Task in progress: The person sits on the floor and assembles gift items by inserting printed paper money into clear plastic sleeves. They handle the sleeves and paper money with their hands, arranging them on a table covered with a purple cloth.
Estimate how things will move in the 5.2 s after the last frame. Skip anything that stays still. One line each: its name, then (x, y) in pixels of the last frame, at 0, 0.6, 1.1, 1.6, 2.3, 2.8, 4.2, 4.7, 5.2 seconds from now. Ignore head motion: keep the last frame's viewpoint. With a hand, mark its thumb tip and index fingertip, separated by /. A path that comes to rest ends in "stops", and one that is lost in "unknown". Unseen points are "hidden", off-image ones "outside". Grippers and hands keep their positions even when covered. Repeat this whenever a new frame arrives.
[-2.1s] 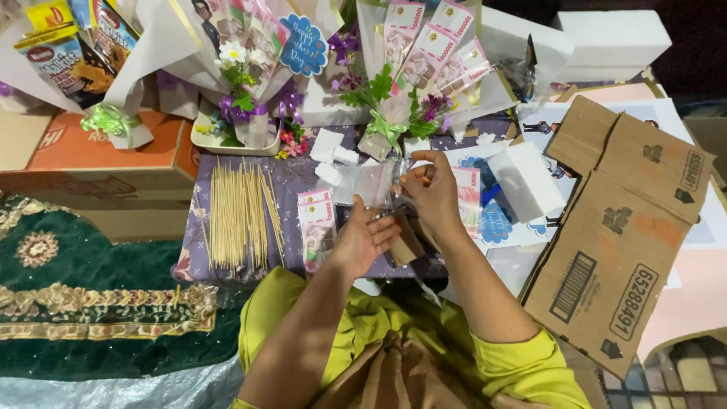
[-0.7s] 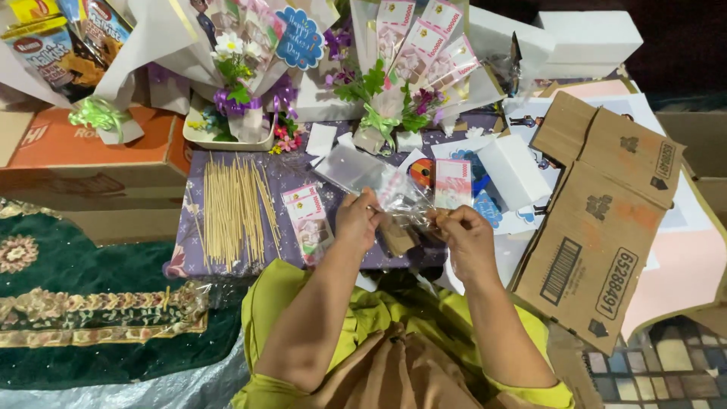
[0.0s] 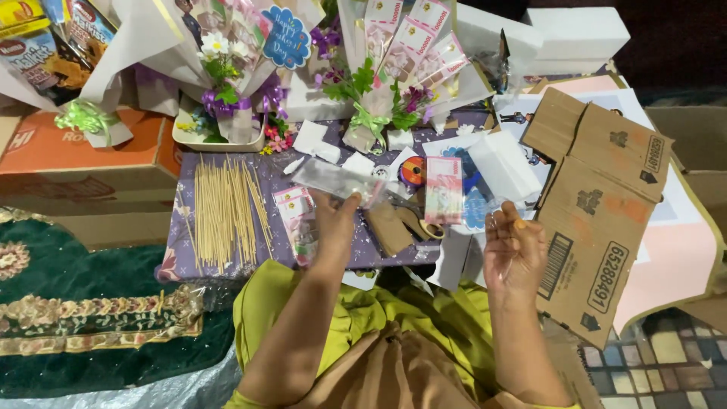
single clear plastic sleeve: (482, 214) (414, 232) (396, 229) (271, 187) (260, 180) hidden hidden hidden hidden
stack of pink paper money: (298, 225) (298, 225) (298, 225) (298, 225) (302, 234) (314, 210) (329, 223) (331, 221) (327, 211)
left hand: (359, 195)/(317, 187) (410, 230)/(384, 199) (406, 230)/(358, 192) (274, 182)/(275, 182) (271, 180)/(275, 179) (281, 184)/(283, 184) (329, 198)/(329, 198) (321, 195)/(322, 195) (311, 192)/(314, 192)
right hand: (519, 225)/(525, 228) (450, 243)/(460, 253) (414, 241)/(420, 232) (324, 268)/(331, 258) (310, 269)/(308, 262) (347, 217)/(350, 219) (358, 237)/(355, 248) (356, 217)/(355, 232) (368, 224)/(381, 231)

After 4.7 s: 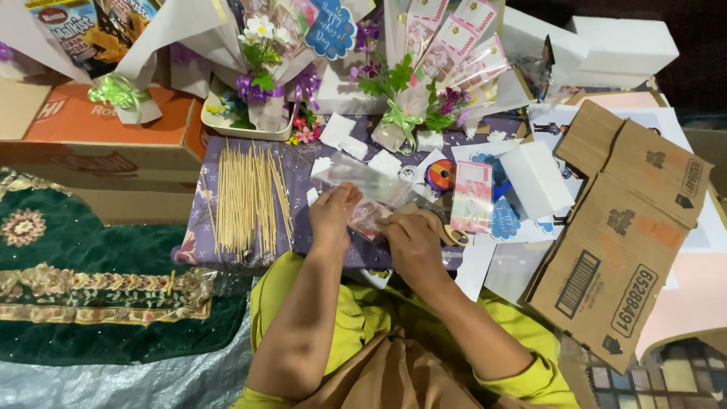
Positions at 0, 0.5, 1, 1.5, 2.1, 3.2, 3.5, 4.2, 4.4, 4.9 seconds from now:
stack of pink paper money: (362, 215) (359, 204) (364, 196) (366, 194) (372, 201) (385, 177) (363, 185) (358, 195) (361, 197) (347, 195)
pink paper banknote: hidden hidden hidden hidden hidden hidden hidden hidden (390, 205) (414, 205)
left hand: (345, 187)/(345, 188) (338, 183)/(340, 183) (343, 181)/(345, 181) (336, 179)/(340, 178) (326, 177)/(326, 177) (345, 194)/(293, 180) (316, 192)/(276, 188) (351, 202)/(360, 192) (356, 199)/(360, 190) (351, 195)/(352, 192)
right hand: (389, 213)/(385, 227) (394, 221)/(407, 229) (399, 220)/(403, 217) (396, 218)/(398, 219) (405, 219)/(409, 220) (428, 193)/(443, 199) (411, 198)/(409, 200) (404, 199)/(405, 203) (401, 212)/(403, 194) (446, 214)/(450, 209)

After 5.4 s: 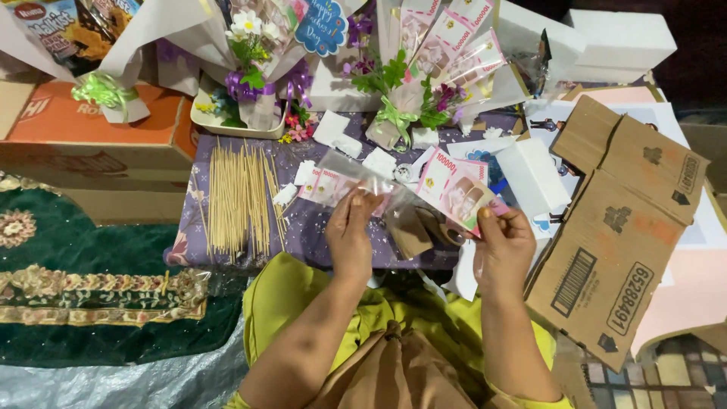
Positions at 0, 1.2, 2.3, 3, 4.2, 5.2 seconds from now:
single clear plastic sleeve: (384, 198) (391, 199) (416, 221) (416, 220) (400, 207) (401, 210)
pink paper banknote: (460, 193) (414, 233) (474, 256) (492, 220) (428, 258) (436, 257)
left hand: (357, 200)/(363, 189) (409, 221)/(379, 173) (415, 245)/(416, 192) (433, 248)/(431, 243) (384, 207)/(383, 208) (380, 207)/(380, 209)
right hand: (484, 206)/(494, 211) (416, 278)/(460, 225) (481, 261)/(476, 262) (491, 225)/(492, 222) (432, 258)/(437, 266) (431, 267)/(445, 273)

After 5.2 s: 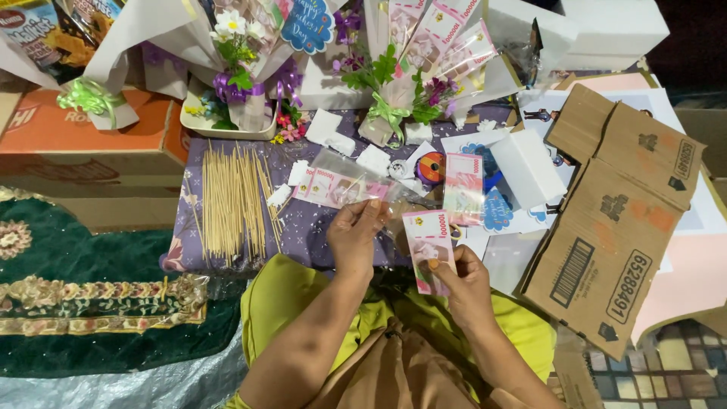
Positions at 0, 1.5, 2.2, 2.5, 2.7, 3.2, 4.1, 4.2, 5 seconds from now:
single clear plastic sleeve: (394, 204) (388, 204) (394, 210) (387, 208) (387, 206) (390, 209) (383, 197) (383, 197) (376, 200)
pink paper banknote: (431, 251) (468, 246) (448, 269) (447, 263) (454, 239) (460, 245) (452, 257) (453, 256) (467, 232)
pink banknote in clear sleeve: (462, 189) (462, 189) (436, 202) (422, 203) (446, 199) (439, 195) stops
left hand: (373, 202)/(373, 204) (366, 200)/(365, 203) (405, 221)/(402, 218) (383, 199)/(382, 200) (370, 195)/(371, 198) (372, 200)/(372, 202) (367, 201)/(366, 200) (363, 202)/(363, 200) (360, 198)/(363, 200)
right hand: (426, 261)/(439, 266) (471, 216)/(477, 216) (453, 235)/(466, 198) (455, 235)/(453, 218) (467, 214)/(469, 196) (463, 236)/(468, 239) (458, 263)/(458, 278) (459, 261)/(461, 272) (472, 230)/(505, 198)

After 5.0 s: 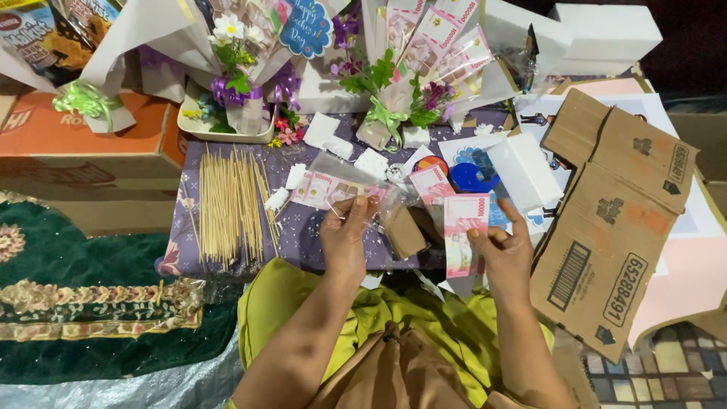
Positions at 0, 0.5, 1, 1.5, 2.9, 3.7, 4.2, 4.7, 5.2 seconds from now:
single clear plastic sleeve: (375, 203) (385, 214) (395, 209) (404, 213) (399, 205) (397, 206) (392, 201) (377, 199) (390, 205)
pink paper banknote: (466, 235) (436, 256) (420, 261) (426, 273) (423, 252) (428, 247) (425, 252) (420, 248) (419, 243)
left hand: (360, 201)/(362, 202) (375, 204)/(375, 205) (384, 206)/(382, 206) (408, 217)/(407, 216) (405, 221)/(399, 209) (417, 236)/(383, 183) (411, 227)/(382, 184) (397, 221)/(357, 178) (416, 240)/(387, 186)
right hand: (470, 233)/(502, 201) (448, 253)/(450, 254) (429, 256)/(432, 256) (432, 259)/(438, 263) (434, 259)/(440, 265) (438, 254)/(443, 259) (436, 254)/(440, 259) (433, 270)/(432, 264) (436, 265)/(440, 263)

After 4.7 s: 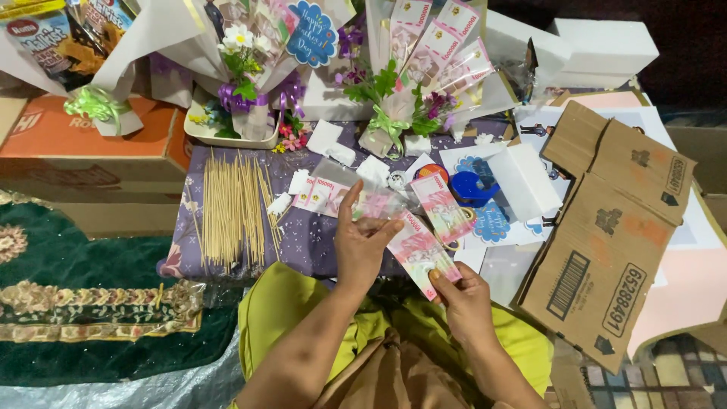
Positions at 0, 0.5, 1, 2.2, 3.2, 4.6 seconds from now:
single clear plastic sleeve: (381, 206) (393, 212) (380, 212) (400, 222) (399, 216) (385, 222)
pink paper banknote: (421, 254) (420, 249) (410, 253) (445, 225) (433, 236) (404, 236)
left hand: (400, 227)/(361, 184) (418, 246)/(391, 192) (404, 239)/(381, 183) (426, 257)/(422, 231) (423, 258)/(414, 251) (393, 226)/(388, 213)
right hand: (434, 276)/(434, 270) (438, 272)/(441, 270) (427, 277)/(429, 275) (454, 249)/(460, 258) (440, 253)/(445, 257) (424, 268)/(429, 260)

